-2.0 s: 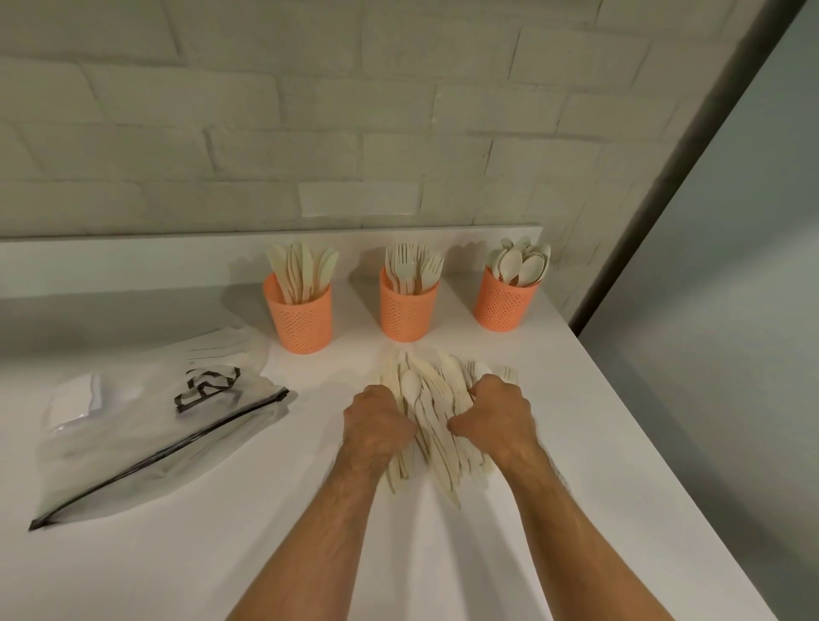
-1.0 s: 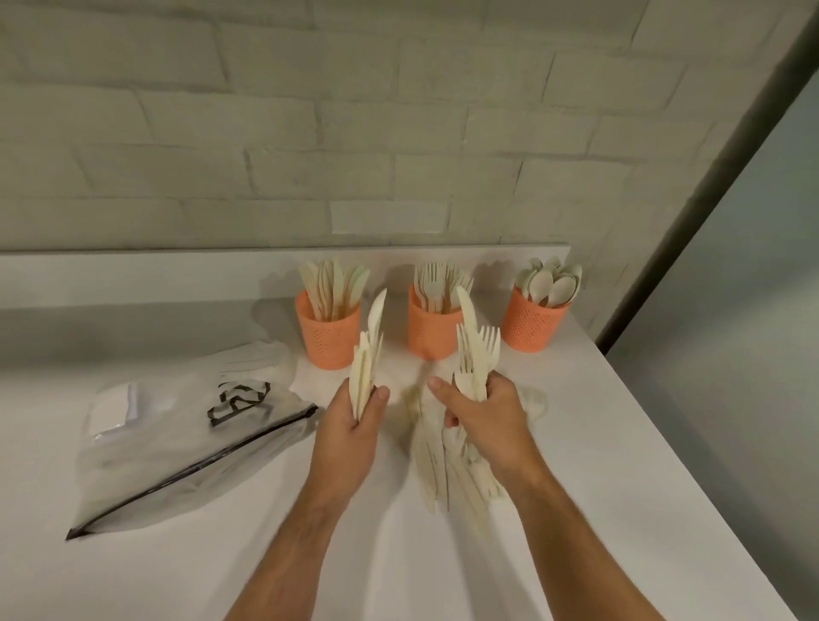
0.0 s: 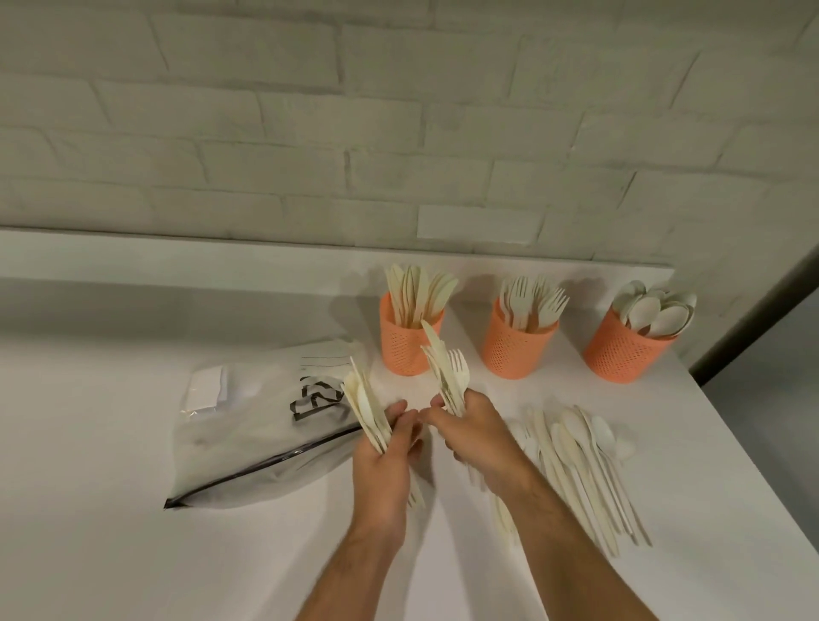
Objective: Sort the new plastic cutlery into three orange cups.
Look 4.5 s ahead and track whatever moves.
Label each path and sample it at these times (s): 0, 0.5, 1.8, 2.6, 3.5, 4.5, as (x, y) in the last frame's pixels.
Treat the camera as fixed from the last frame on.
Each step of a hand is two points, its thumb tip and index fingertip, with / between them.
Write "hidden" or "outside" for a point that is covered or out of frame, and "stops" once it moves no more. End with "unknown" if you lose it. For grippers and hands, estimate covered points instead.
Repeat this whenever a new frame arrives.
bunch of mixed plastic cutlery: (369, 412) (409, 411) (430, 414) (428, 415) (414, 409) (383, 415)
bunch of plastic knives: hidden hidden hidden hidden (420, 383) (455, 248)
left hand: (414, 414)/(412, 402) (442, 415)/(445, 402) (430, 456)/(418, 403) (433, 432)/(418, 402) (426, 431)/(399, 382) (404, 427)/(393, 411)
right hand: (423, 408)/(432, 411) (444, 426)/(430, 440) (406, 398)/(423, 362) (410, 394)/(418, 384) (397, 387)/(400, 382) (453, 226)/(451, 231)

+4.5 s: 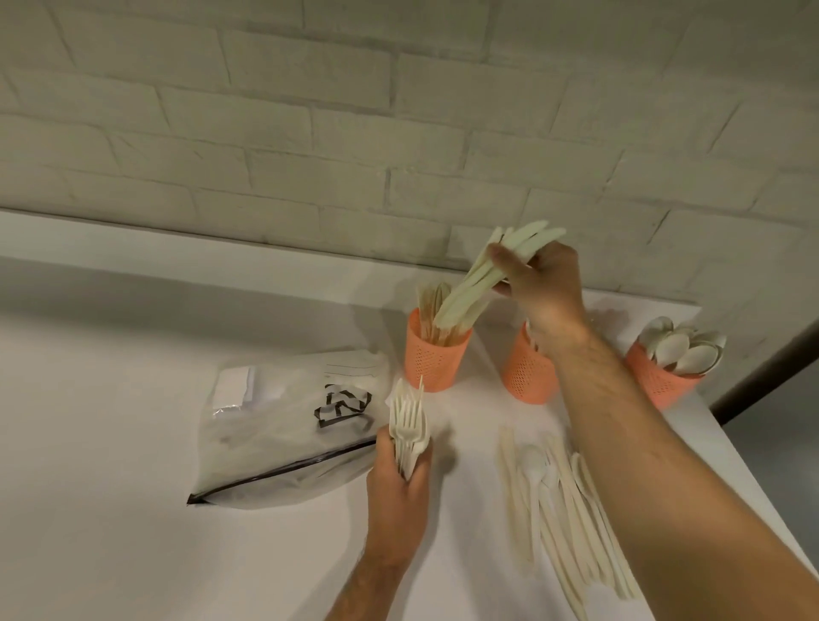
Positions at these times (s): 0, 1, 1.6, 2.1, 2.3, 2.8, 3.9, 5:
bunch of mixed plastic cutlery: (408, 429) (413, 419) (419, 426) (385, 420) (396, 418) (423, 420) hidden hidden
bunch of plastic knives: (493, 271) (457, 318) hidden hidden hidden hidden hidden hidden
plastic knife: hidden hidden (443, 434) (465, 365) (482, 283) hidden hidden hidden
bunch of plastic forks: hidden hidden hidden hidden hidden hidden (580, 359) (580, 336)
plastic spoon: hidden hidden (410, 422) (379, 422) (394, 420) (418, 417) (454, 423) (562, 408)
left hand: (427, 443)/(418, 426) (439, 437)/(438, 442) (439, 428)/(460, 434) (408, 429)/(424, 441) (412, 429)/(421, 454) (450, 444)/(437, 457) (476, 436)/(500, 448) (545, 442)/(552, 422)
right hand: (493, 250)/(490, 255) (422, 393)/(418, 366) (443, 390)/(436, 380) (485, 322)/(485, 300) (503, 244)/(507, 221) (453, 355)/(438, 329) (592, 338)/(607, 306) (563, 399)/(584, 358)

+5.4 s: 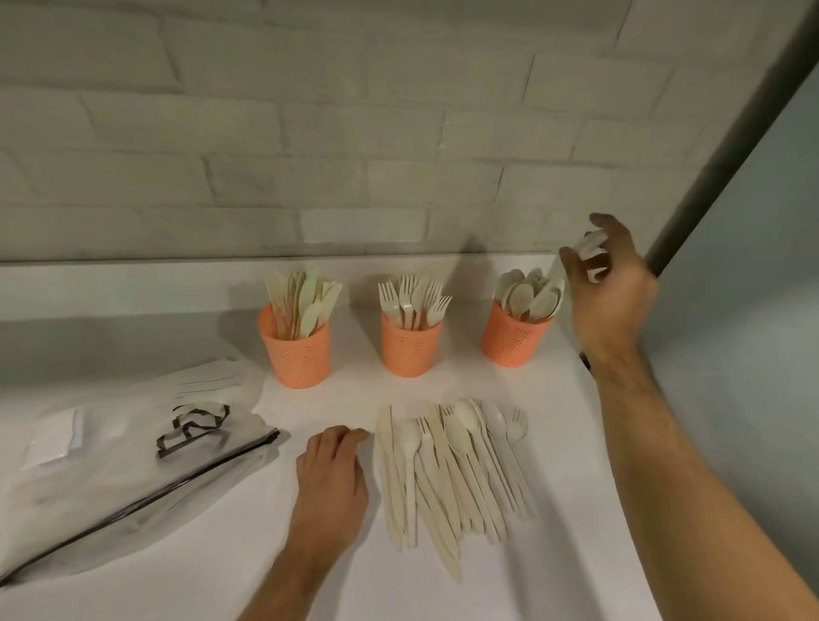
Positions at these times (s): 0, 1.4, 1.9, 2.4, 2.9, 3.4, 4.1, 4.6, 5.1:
bunch of plastic knives and spoons: (397, 474) (401, 435) (379, 396) (297, 422) (290, 414) (303, 410) (325, 424) stops
bunch of plastic spoons: (493, 448) (499, 450) (510, 415) (403, 406) (386, 398) (345, 393) hidden hidden hidden
left hand: (346, 466)/(365, 439) (390, 472)/(377, 441) (385, 414)/(373, 421) (332, 417)/(334, 430) (322, 420)/(318, 416) (343, 409)/(366, 401) (342, 448)/(345, 412) (327, 461)/(320, 408) (311, 472)/(310, 428)
right hand: (565, 249)/(594, 220) (488, 468)/(503, 463) (499, 441)/(492, 435) (356, 404)/(371, 433) (350, 407)/(361, 427) (353, 410)/(335, 413) (322, 408)/(298, 378) (337, 411)/(325, 400) (350, 421)/(322, 408)

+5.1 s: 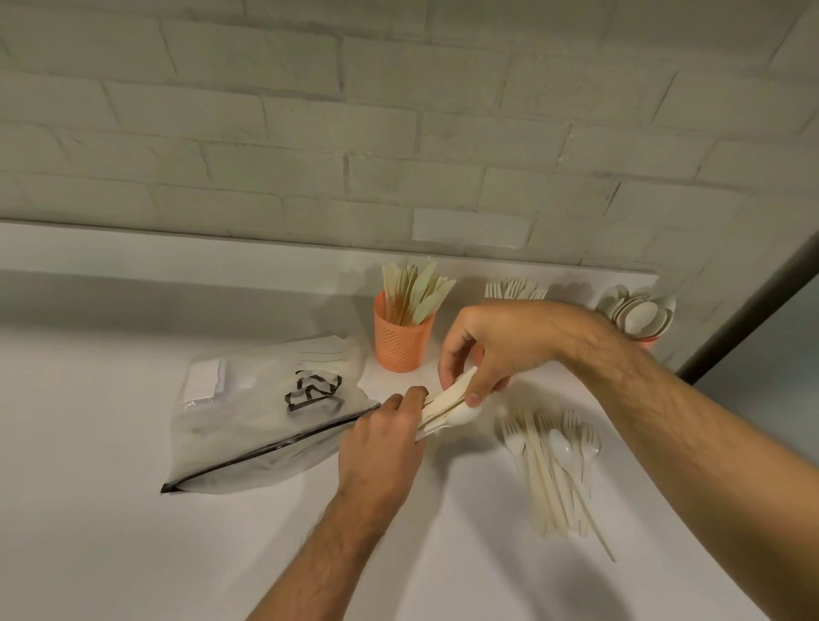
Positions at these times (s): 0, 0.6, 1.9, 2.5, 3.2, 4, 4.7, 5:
bunch of plastic knives and spoons: (447, 406) (442, 405) (441, 399) (432, 379) hidden hidden hidden hidden
bunch of plastic spoons: hidden hidden (452, 409) (444, 398) (399, 394) (379, 394) (402, 405) (416, 394)
left hand: (415, 446)/(418, 406) (405, 426)/(411, 397) (435, 440)/(436, 429) (451, 427)/(452, 408) (421, 406)/(417, 391) (401, 408)/(399, 419) (415, 422)/(444, 432) (432, 402)/(446, 431)
right hand: (471, 403)/(445, 387) (457, 402)/(442, 382) (461, 378)/(441, 351) (427, 341)/(409, 332) (453, 222)/(453, 211) (408, 252)/(396, 234) (409, 383)/(397, 360) (403, 383)/(416, 371)

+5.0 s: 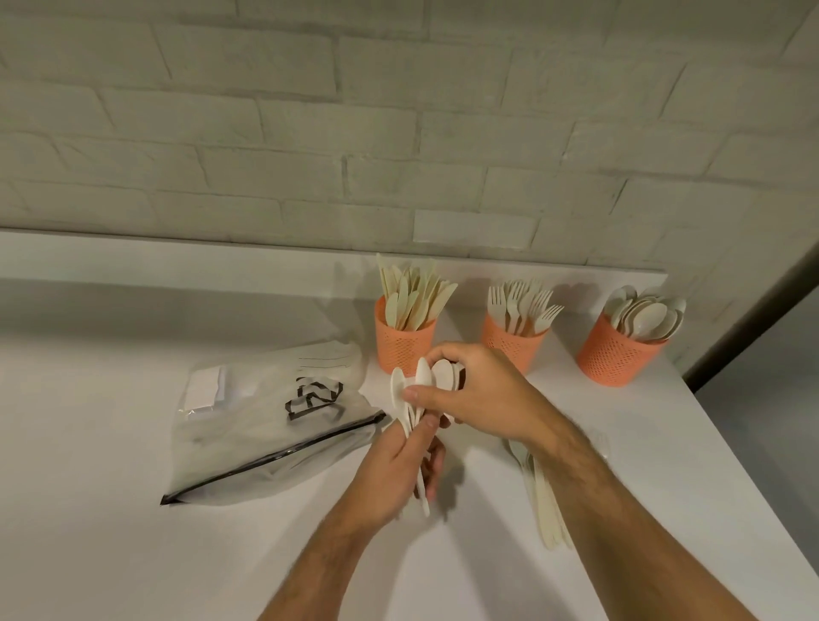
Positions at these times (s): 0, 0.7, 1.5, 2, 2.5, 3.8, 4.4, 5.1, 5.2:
bunch of plastic spoons: (417, 403) (437, 409) (463, 405) (558, 297) (665, 291) (652, 320) hidden hidden hidden
bunch of mixed plastic cutlery: hidden hidden hidden (543, 479) (543, 479) (535, 452) (531, 442) (477, 413) (474, 407)
bunch of plastic forks and spoons: hidden hidden hidden (587, 470) (587, 470) (587, 457) (570, 455) (559, 413) (552, 403)
left hand: (434, 412)/(448, 441) (443, 414)/(464, 430) (486, 444)/(458, 464) (461, 458)/(466, 442) (457, 458)/(465, 446) (544, 464)/(515, 443) (509, 471)/(497, 444) (492, 419)/(493, 415) (489, 421)/(492, 418)
right hand: (404, 393)/(417, 379) (443, 394)/(434, 382) (459, 383)/(461, 368) (563, 270)/(576, 245) (672, 256)/(682, 235) (576, 484)/(599, 481) (557, 475)/(579, 470) (515, 410)/(522, 423) (515, 407)/(517, 412)

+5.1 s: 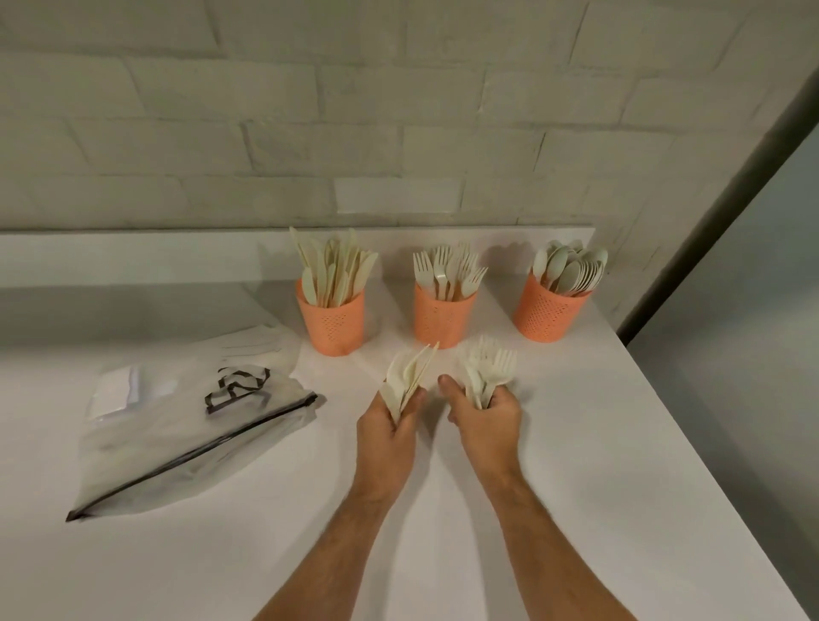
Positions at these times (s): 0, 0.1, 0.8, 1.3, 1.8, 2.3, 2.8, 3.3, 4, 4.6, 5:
bunch of mixed plastic cutlery: (403, 384) (401, 378) (382, 388) (376, 387) (347, 389) (293, 379) (327, 406) (292, 393) (301, 393) (329, 393) (346, 382)
bunch of plastic forks and spoons: (485, 375) (479, 365) (427, 378) hidden hidden hidden hidden hidden hidden hidden hidden
bunch of plastic knives: hidden hidden hidden hidden (371, 393) (347, 260) (297, 256) (305, 264) (314, 274) hidden hidden
bunch of plastic forks: hidden hidden hidden hidden hidden hidden hidden hidden hidden (362, 391) (426, 293)
left hand: (419, 389)/(422, 384) (418, 391)/(420, 387) (425, 389)/(453, 395) (414, 395)/(433, 389) (411, 416)/(399, 383) (328, 392)/(326, 388) (339, 424)/(345, 401) (320, 404)/(319, 408) (330, 398)/(339, 410) (354, 397)/(371, 412) (370, 391)/(382, 391)
right hand: (443, 376)/(452, 388) (444, 374)/(448, 379) (413, 369)/(418, 396) (354, 378)/(380, 334) (361, 370)/(365, 315) (382, 231)/(382, 190) (314, 222)/(314, 188) (272, 251)/(285, 224) (286, 347)/(288, 361) (356, 356)/(350, 327) (450, 260)/(438, 236)

